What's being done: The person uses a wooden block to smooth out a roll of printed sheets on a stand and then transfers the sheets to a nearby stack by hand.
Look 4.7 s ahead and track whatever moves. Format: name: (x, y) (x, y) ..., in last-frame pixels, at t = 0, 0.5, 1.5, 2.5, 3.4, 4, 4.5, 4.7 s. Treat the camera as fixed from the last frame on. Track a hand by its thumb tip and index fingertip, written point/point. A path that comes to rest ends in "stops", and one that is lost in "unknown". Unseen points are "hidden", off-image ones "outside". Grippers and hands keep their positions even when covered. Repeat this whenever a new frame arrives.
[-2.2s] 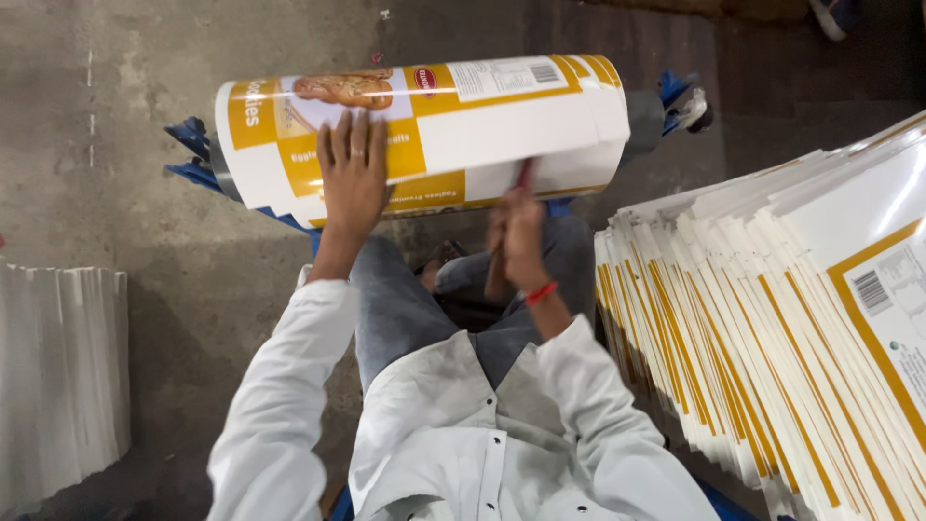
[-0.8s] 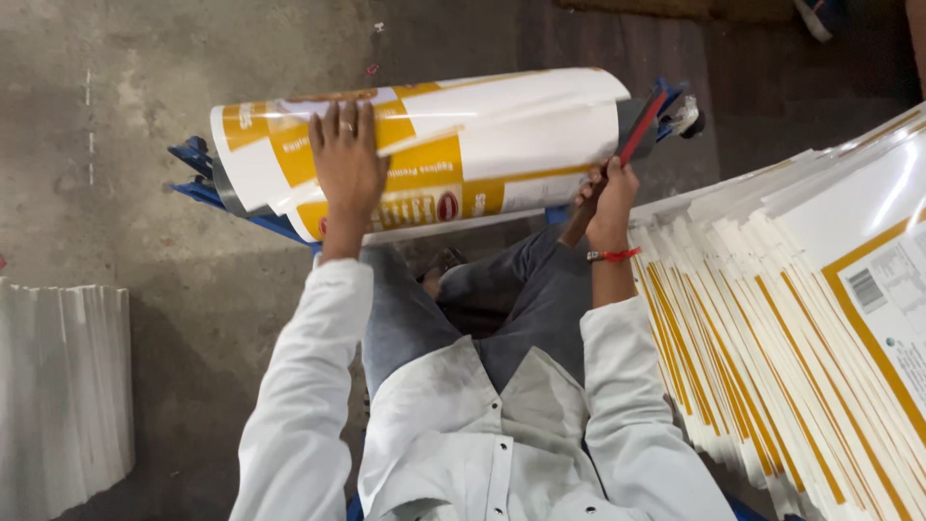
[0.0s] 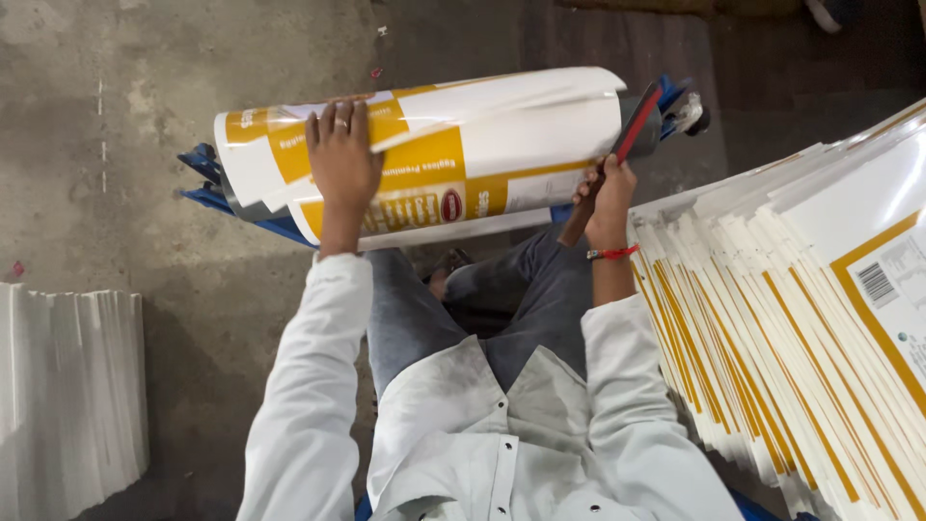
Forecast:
red blade with wooden handle: (609, 165) (495, 207) (610, 141) (555, 202) (607, 163) (534, 188) (509, 224) (496, 244)
roll of printed sheets: (456, 171) (451, 159) (422, 154) (426, 205) (423, 198) (416, 173) (425, 222) (448, 249)
bunch of printed cookie-box sheets: (412, 110) (421, 89) (400, 92) (413, 120) (404, 118) (396, 89) (409, 137) (395, 140)
left hand: (378, 149)/(360, 103) (383, 136)/(362, 92) (380, 123)/(361, 85) (389, 168)/(369, 123) (380, 139)/(363, 120) (361, 125)/(345, 96) (375, 186)/(367, 151) (353, 195)/(347, 162)
right hand: (613, 152)/(600, 164) (499, 197)/(498, 215) (607, 130)/(599, 143) (560, 173)/(550, 185) (605, 144)/(600, 155) (533, 181)/(528, 197) (520, 186)/(516, 197) (478, 228)/(479, 243)

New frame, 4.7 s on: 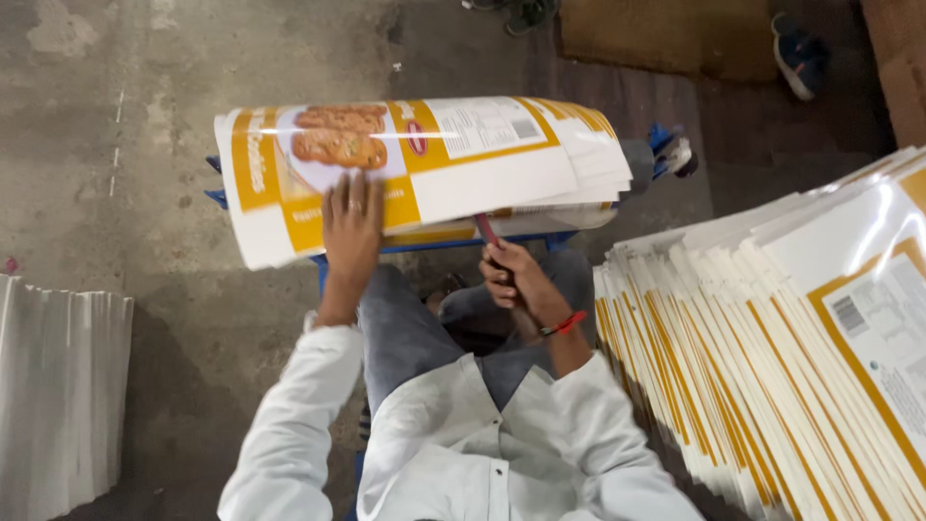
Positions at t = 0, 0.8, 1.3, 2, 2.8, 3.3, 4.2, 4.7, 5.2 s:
red blade with wooden handle: (503, 268) (529, 406) stops
bunch of printed cookie-box sheets: (420, 162) (436, 177) (439, 205) (444, 221) (501, 205) (434, 231) (443, 215) (487, 140) (517, 215)
left hand: (374, 208)/(372, 177) (388, 238)/(395, 203) (392, 371)/(377, 321) (312, 281)/(280, 252) (347, 321)/(397, 306) (305, 327)/(292, 306) (285, 211)/(267, 199) (430, 241)/(447, 217) (498, 305)/(490, 292)
right hand: (490, 249)/(489, 264) (666, 202)/(646, 208) (599, 313)/(600, 295) (590, 271)/(586, 256) (545, 288)/(542, 276) (501, 345)/(499, 335) (582, 204)/(581, 183) (574, 187)/(563, 153) (512, 190)/(514, 126)

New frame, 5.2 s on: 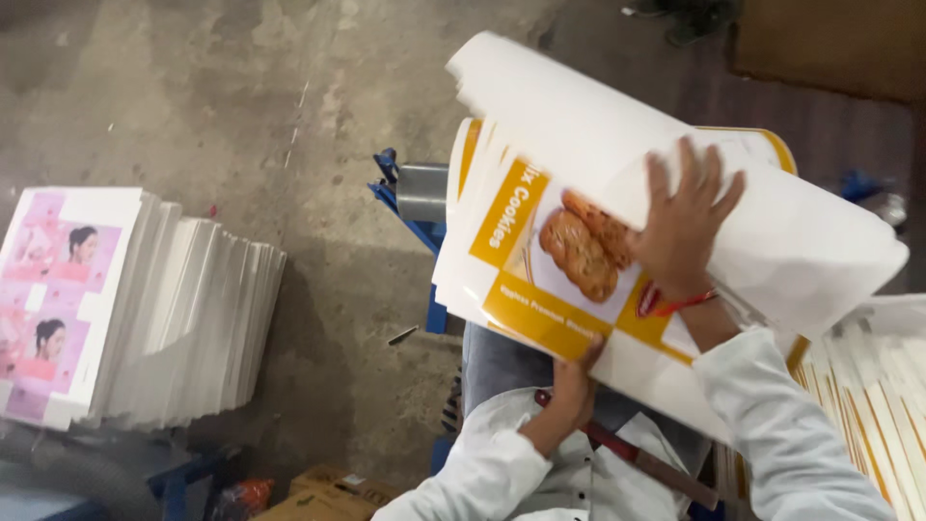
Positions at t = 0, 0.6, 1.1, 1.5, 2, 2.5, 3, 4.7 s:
roll of printed sheets: (622, 159) (622, 159) (622, 159) hidden hidden hidden hidden (618, 184)
bunch of printed cookie-box sheets: (637, 253) (617, 225) (671, 227) (653, 203) (621, 214) (622, 203) (612, 168) outside
left hand: (597, 342)/(590, 324) (578, 338)/(573, 318) (613, 153)/(574, 94) (457, 159)/(453, 135) (420, 205)/(415, 171) (465, 243)/(458, 223) (472, 304)/(456, 287) (699, 158)/(699, 127)
right hand: (636, 226)/(653, 161) (773, 125)/(777, 103) (766, 366)/(767, 352) (867, 356)/(882, 348) outside (827, 288)/(868, 259) (731, 358)/(751, 350) unknown

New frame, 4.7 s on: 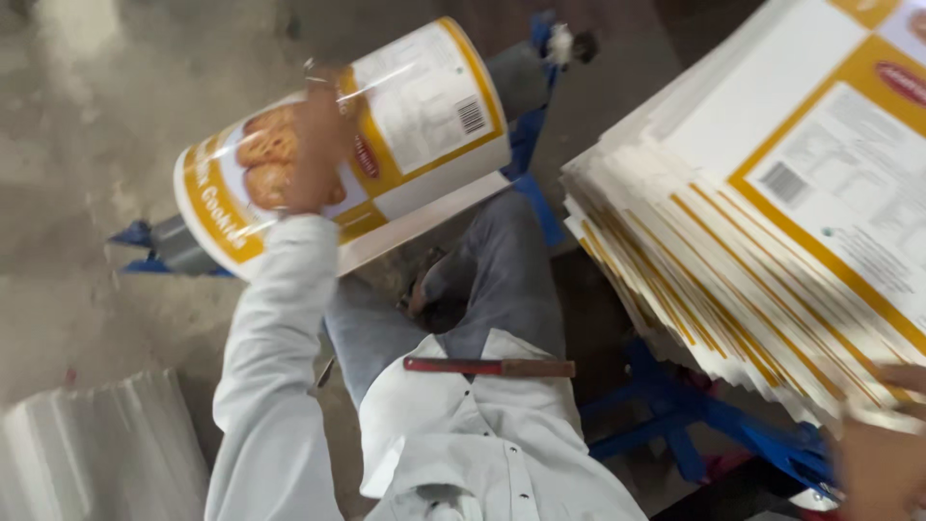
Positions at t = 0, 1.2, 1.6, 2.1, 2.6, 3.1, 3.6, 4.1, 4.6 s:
red blade with wooden handle: (489, 368) (512, 299) (519, 186) (454, 180) (407, 251) (487, 140) (453, 161) (434, 243) (497, 138)
roll of printed sheets: (347, 152) (349, 149) (353, 161) (344, 158) (345, 175) (355, 194) (355, 173) (374, 221) (366, 196)
bunch of printed cookie-box sheets: hidden hidden hidden (322, 118) (292, 108) (317, 152) (304, 121) (341, 168) (325, 152)
left hand: (374, 96)/(357, 72) (339, 224)/(319, 216) (290, 139)/(275, 127) (330, 166)/(287, 136) (264, 148)/(263, 126) (306, 196)/(275, 157) (290, 167)/(269, 137) (341, 219)/(303, 176) (308, 184)/(281, 154)

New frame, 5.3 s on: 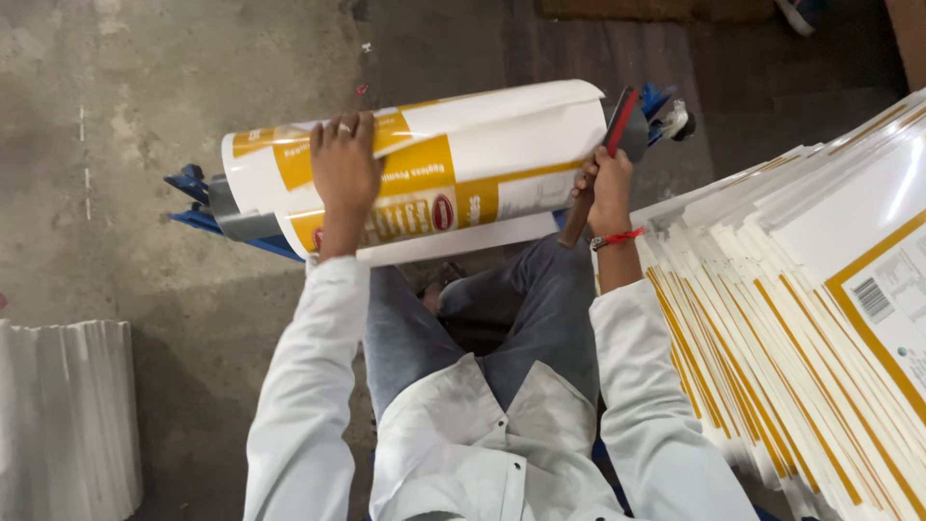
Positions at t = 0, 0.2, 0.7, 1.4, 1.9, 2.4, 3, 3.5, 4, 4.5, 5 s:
red blade with wooden handle: (599, 166) (539, 228) (594, 161) (547, 180) (470, 259) (553, 205) (589, 177) (494, 223) (523, 222) (575, 192) (574, 201)
roll of printed sheets: (446, 182) (449, 210) (440, 169) (441, 165) (470, 204) (449, 193) (444, 181) (447, 176) (449, 208) (442, 173) (449, 156)
bunch of printed cookie-box sheets: (412, 123) (419, 146) (399, 111) (401, 101) (409, 146) (403, 137) (403, 123) (410, 118) (416, 140) (384, 125) (387, 105)
left hand: (379, 153)/(366, 115) (390, 190)/(379, 147) (361, 140)/(350, 106) (363, 132)/(346, 103) (379, 210)/(352, 155) (365, 181)/(352, 142) (370, 161)/(357, 121) (362, 173)/(348, 134) (374, 194)/(372, 161) (353, 149)/(343, 118) (357, 140)/(348, 109)
right hand: (598, 143)/(597, 152) (547, 173)/(543, 187) (590, 142)/(589, 149) (542, 166)/(540, 167) (459, 220)/(458, 228) (566, 167)/(555, 185) (584, 160)/(577, 171) (493, 203)/(493, 213) (535, 173)/(529, 177) (570, 167)/(567, 183) (586, 196)/(569, 201)

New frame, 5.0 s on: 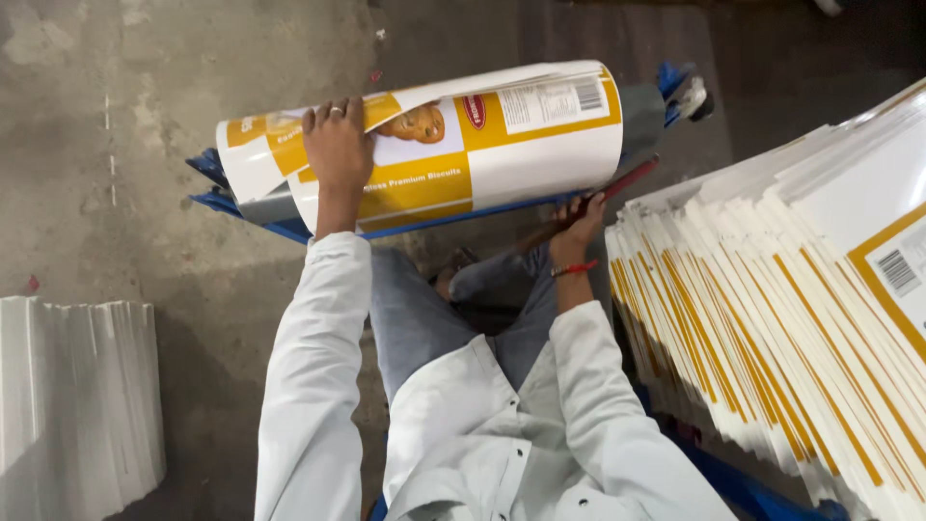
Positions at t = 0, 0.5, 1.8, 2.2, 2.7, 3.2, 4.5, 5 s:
red blade with wooden handle: (586, 203) (458, 258) (345, 317) (594, 277) (555, 432) stops
roll of printed sheets: (460, 156) (469, 164) (483, 172) (474, 177) (476, 210) stops
bunch of printed cookie-box sheets: (398, 104) (394, 117) (391, 119) (388, 120) (412, 153) (415, 208) (429, 213) (375, 262)
left hand: (368, 140)/(359, 108) (367, 143)/(360, 113) (375, 124)/(376, 125) (369, 129)/(371, 127) (378, 197)/(368, 155) (386, 306)/(392, 276) (321, 314)/(339, 287) (244, 340)/(266, 323)
right hand: (598, 197)/(581, 202) (462, 252)/(451, 254) (437, 271)/(424, 249) (606, 257)/(619, 230) (617, 297)/(597, 288) (614, 195)/(593, 197) (495, 319)/(485, 316) (538, 241)/(539, 232)

